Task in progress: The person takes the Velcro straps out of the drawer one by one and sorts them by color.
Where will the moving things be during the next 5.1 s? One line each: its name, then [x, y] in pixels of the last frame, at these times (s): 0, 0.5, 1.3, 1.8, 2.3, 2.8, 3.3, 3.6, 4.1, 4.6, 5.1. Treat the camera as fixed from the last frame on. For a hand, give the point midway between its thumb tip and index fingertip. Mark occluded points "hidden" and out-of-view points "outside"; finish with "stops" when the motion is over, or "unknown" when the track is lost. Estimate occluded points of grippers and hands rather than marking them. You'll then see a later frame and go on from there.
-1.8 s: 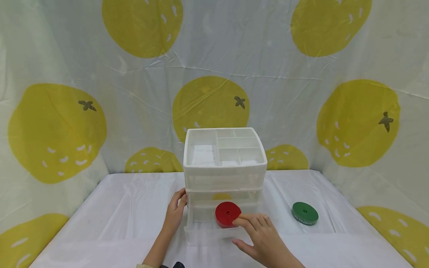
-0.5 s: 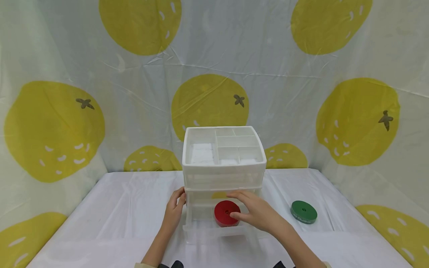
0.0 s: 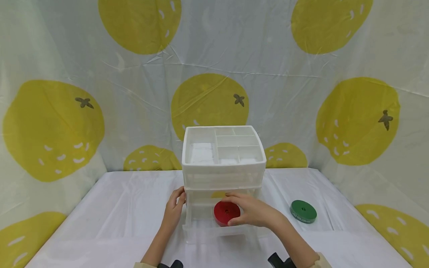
red Velcro strap roll: [227, 213] [227, 213] [229, 213] [234, 210] [239, 208] [247, 204] [253, 199] [258, 200] [267, 201] [278, 201] [289, 203]
right hand: [229, 214] [229, 217] [230, 217] [234, 214] [241, 211] [247, 209] [256, 203] [260, 203] [269, 203] [281, 203] [292, 205]

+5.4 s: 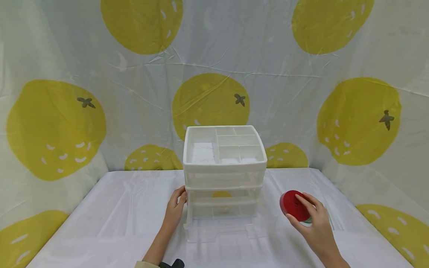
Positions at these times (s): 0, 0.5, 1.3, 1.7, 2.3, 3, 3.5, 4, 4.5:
red Velcro strap roll: [296, 205] [307, 209] [322, 221] [329, 227] [326, 235] [322, 236] stops
right hand: [297, 208] [309, 210] [324, 219] [332, 225] [324, 235] [321, 235] [320, 237] [317, 235] [301, 215]

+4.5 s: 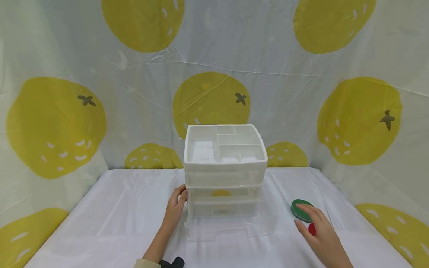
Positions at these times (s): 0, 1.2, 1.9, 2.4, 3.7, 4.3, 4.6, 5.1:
clear plastic drawer: [228, 220] [228, 220] [226, 214] [225, 207] [223, 197] stops
right hand: [301, 214] [272, 222] [269, 217] [264, 208] [260, 194] [261, 191] [262, 191] [251, 193]

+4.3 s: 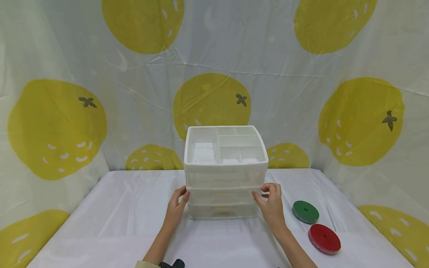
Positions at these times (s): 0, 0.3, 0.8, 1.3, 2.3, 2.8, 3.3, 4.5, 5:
right hand: [262, 193] [263, 192] [251, 194] [233, 207] [227, 212] [229, 208] [230, 208] [230, 211] [231, 212]

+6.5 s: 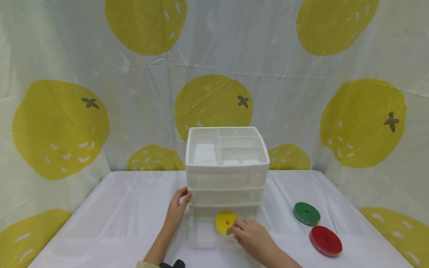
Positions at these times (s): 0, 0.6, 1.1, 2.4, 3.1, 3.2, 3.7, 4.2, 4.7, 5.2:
yellow Velcro strap roll: [227, 223] [227, 223] [227, 223] [227, 223] [227, 223] [227, 223] [228, 234] stops
right hand: [235, 239] [236, 246] [237, 252] [235, 252] [234, 237] [233, 235] [229, 232] [226, 236] [227, 236] [231, 234]

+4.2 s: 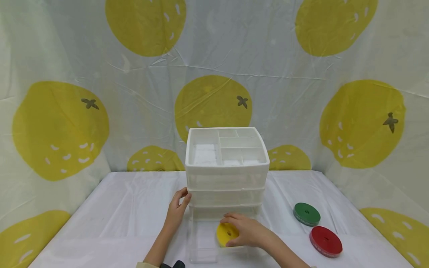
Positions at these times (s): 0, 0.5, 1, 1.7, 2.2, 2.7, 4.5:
yellow Velcro strap roll: [229, 234] [229, 233] [231, 232] [242, 229] [250, 225] [261, 222] [312, 244]
right hand: [226, 236] [227, 236] [231, 234] [241, 230] [249, 227] [260, 223] [309, 243]

